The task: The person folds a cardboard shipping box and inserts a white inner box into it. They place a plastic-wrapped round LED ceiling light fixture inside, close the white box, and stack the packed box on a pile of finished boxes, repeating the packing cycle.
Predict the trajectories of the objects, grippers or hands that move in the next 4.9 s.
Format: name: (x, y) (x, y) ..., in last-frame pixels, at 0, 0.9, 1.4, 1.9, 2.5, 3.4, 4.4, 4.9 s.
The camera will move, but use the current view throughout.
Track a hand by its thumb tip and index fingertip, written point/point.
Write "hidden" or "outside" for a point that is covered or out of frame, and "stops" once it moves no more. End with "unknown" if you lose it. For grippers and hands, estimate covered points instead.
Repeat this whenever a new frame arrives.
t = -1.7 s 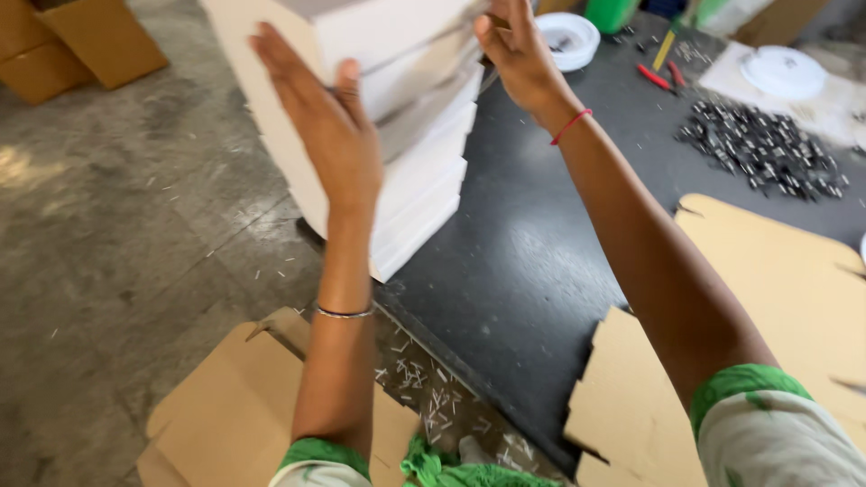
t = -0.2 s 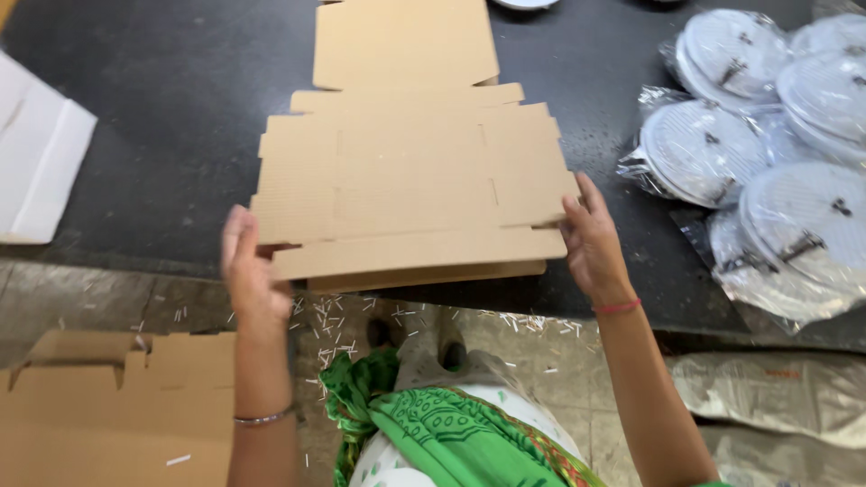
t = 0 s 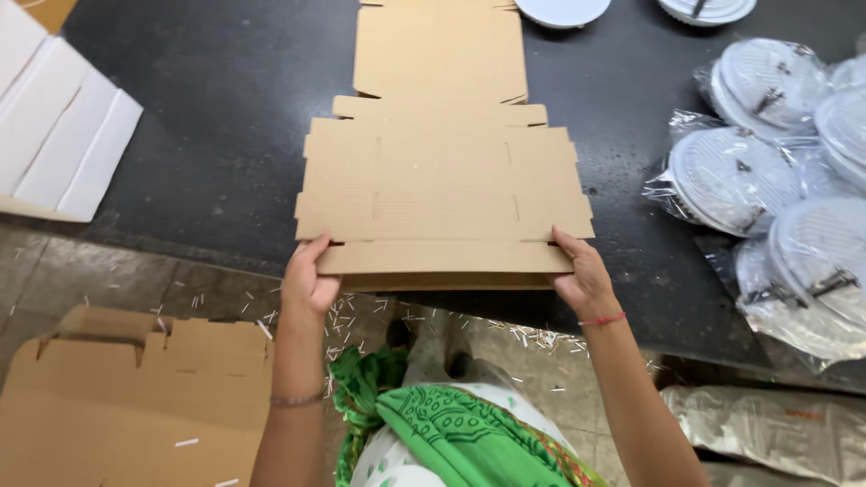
white and brown folding cardboard box: (444, 169) (436, 164) (438, 169) (437, 174) (426, 179) stops
left hand: (321, 228)/(326, 219) (363, 137)/(347, 133) (389, 142)/(375, 114) (413, 129)/(412, 130) (286, 118)/(323, 123) (412, 266)/(393, 215) (534, 291)/(543, 247) (315, 225)/(294, 201)
right hand: (560, 224)/(549, 220) (518, 136)/(503, 142) (493, 145)/(521, 122) (475, 141)/(483, 130) (582, 142)/(543, 150) (410, 339)/(408, 275) (431, 310)/(413, 274) (440, 297)/(432, 261)

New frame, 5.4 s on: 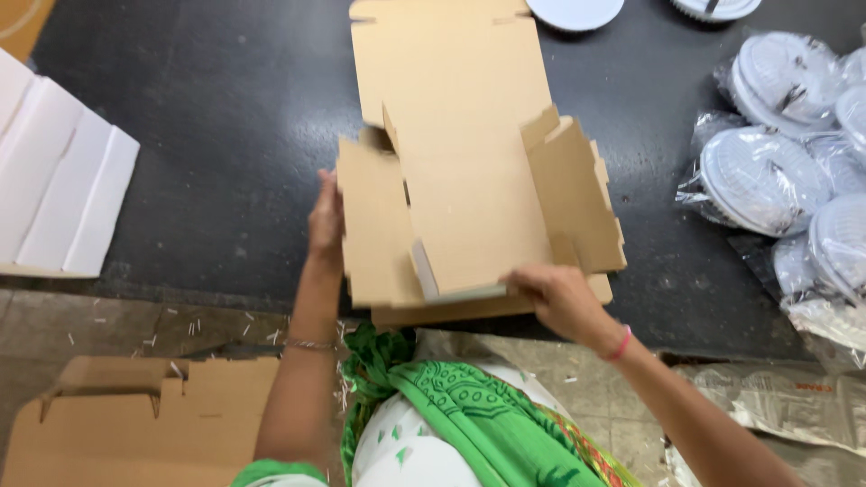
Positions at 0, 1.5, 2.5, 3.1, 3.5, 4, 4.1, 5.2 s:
white and brown folding cardboard box: (467, 189) (477, 209) (480, 217) (487, 189) (493, 172) (490, 177) (483, 170) (490, 160)
left hand: (321, 169)/(357, 154) (351, 160)/(403, 159) (422, 213)/(407, 177) (423, 183)/(389, 161) (482, 289)/(487, 240) (471, 266)/(473, 250) (480, 267)/(477, 245) (373, 136)/(404, 89)
right hand: (521, 290)/(504, 280) (569, 150)/(549, 166) (462, 332)/(444, 310) (457, 307)/(484, 253) (481, 288)/(488, 242) (498, 293)/(504, 239) (491, 292)/(492, 245) (536, 244)/(524, 223)

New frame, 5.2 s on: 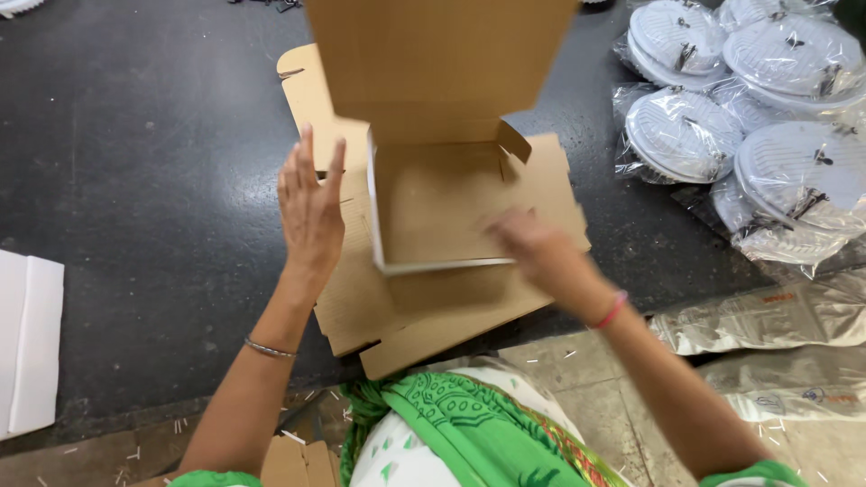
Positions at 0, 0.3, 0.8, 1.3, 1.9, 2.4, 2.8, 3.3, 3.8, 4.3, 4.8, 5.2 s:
white and brown folding cardboard box: (440, 183) (442, 176) (435, 173) (417, 175) (411, 173) (403, 166) (408, 174) (428, 175) (429, 194) (435, 175) (435, 163) (436, 162)
plastic-wrapped round LED light: (683, 133) (683, 133) (683, 133) (683, 133) (683, 133) (683, 133) (683, 133) (683, 133) (679, 137) (474, 191) (445, 209) (445, 209)
left hand: (318, 190)/(337, 138) (485, 276)/(476, 256) (382, 269)/(394, 250) (467, 291)/(422, 250) (440, 269)/(430, 269) (418, 241)/(417, 223) (455, 241)/(430, 248) (523, 268)/(486, 206) (481, 268)/(484, 259) (426, 269)/(412, 251) (336, 179)/(270, 145) (345, 83)/(318, 64)
right hand: (506, 250)/(489, 234) (580, 244)/(547, 212) (533, 242)/(511, 234) (531, 227)/(503, 221) (518, 201)/(484, 206) (478, 189)/(454, 181) (454, 236)/(462, 214) (578, 169)/(594, 130) (673, 189)/(676, 156) (539, 244)/(523, 197) (518, 111)/(521, 86) (505, 53)/(515, 29)

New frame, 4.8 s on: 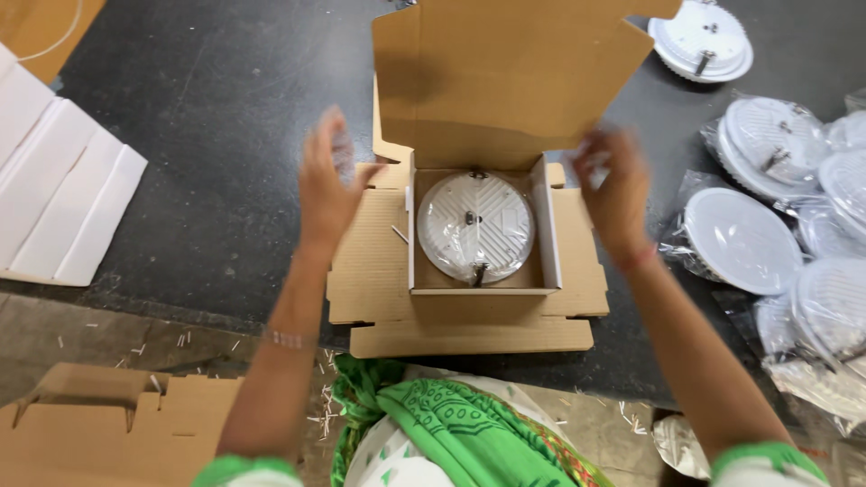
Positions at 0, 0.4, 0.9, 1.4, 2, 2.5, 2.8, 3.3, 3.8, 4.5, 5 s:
white and brown folding cardboard box: (480, 183) (482, 183) (478, 235) (480, 222) (487, 127) (496, 119) (496, 116) (495, 120) (495, 126) (496, 128) (503, 130)
left hand: (385, 166)/(339, 118) (423, 86)/(405, 63) (410, 275)/(420, 242) (423, 300)/(424, 238) (416, 95)/(401, 67) (413, 16)/(406, 21) (414, 19)/(413, 22) (409, 105)/(414, 86) (384, 101)/(388, 81) (540, 181)/(527, 190) (531, 188)/(544, 201)
right hand: (575, 160)/(586, 137) (580, 103)/(598, 83) (567, 273)/(553, 245) (553, 300)/(546, 252) (595, 109)/(604, 80) (612, 64)/(613, 47) (612, 71)/(618, 39) (581, 131)/(589, 107) (583, 130)/(590, 103) stops

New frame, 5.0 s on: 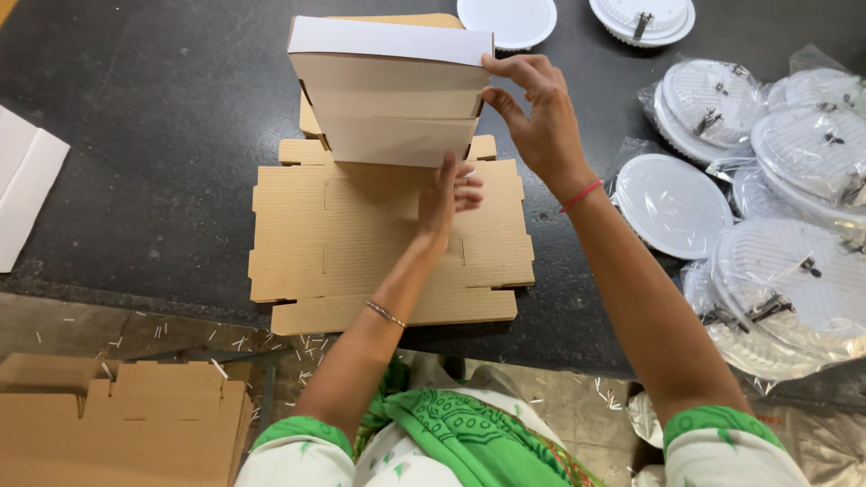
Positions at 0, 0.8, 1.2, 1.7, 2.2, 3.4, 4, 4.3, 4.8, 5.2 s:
white and brown folding cardboard box: (392, 92) (396, 90) (392, 201) (299, 170) outside outside hidden hidden hidden hidden
left hand: (457, 158)/(475, 172) (558, 337)/(558, 316) (380, 251)/(415, 240) (273, 254)/(315, 245) outside outside (285, 283)/(251, 263) (269, 273)/(251, 261) (284, 281)/(279, 264) (368, 292)/(339, 251)
right hand: (483, 93)/(484, 59) (491, 90)/(487, 63) (533, 134)/(507, 146) (391, 169)/(382, 165) outside outside (528, 222)/(558, 208) (516, 265)/(547, 245) (515, 258)/(507, 251) (475, 260)/(483, 230)

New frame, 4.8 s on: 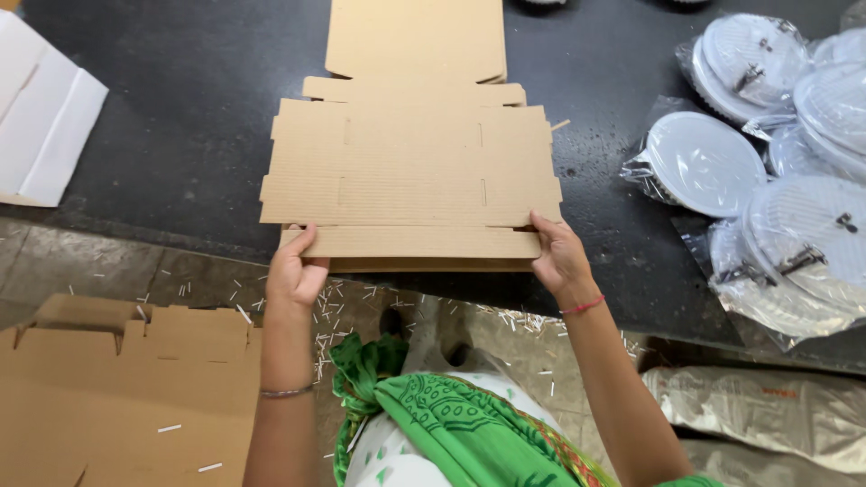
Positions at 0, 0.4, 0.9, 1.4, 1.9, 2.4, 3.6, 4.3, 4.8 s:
white and brown folding cardboard box: (413, 156) (411, 132) (380, 125) (385, 137) (377, 132) (373, 145) (390, 156) (351, 123) (352, 130)
left hand: (307, 223)/(301, 208) (388, 237)/(361, 195) (344, 160)/(347, 172) (355, 117)/(342, 98) (380, 116)/(376, 109) (305, 81)/(325, 86) (363, 220)/(335, 178) (280, 215)/(315, 207) (299, 85)/(354, 92)
right hand: (535, 210)/(526, 204) (495, 207)/(504, 180) (462, 173)/(466, 163) (467, 130)/(494, 115) (447, 129)/(459, 119) (510, 92)/(485, 109) (392, 321)/(381, 261) (440, 267)/(416, 237) (432, 263)/(425, 254)

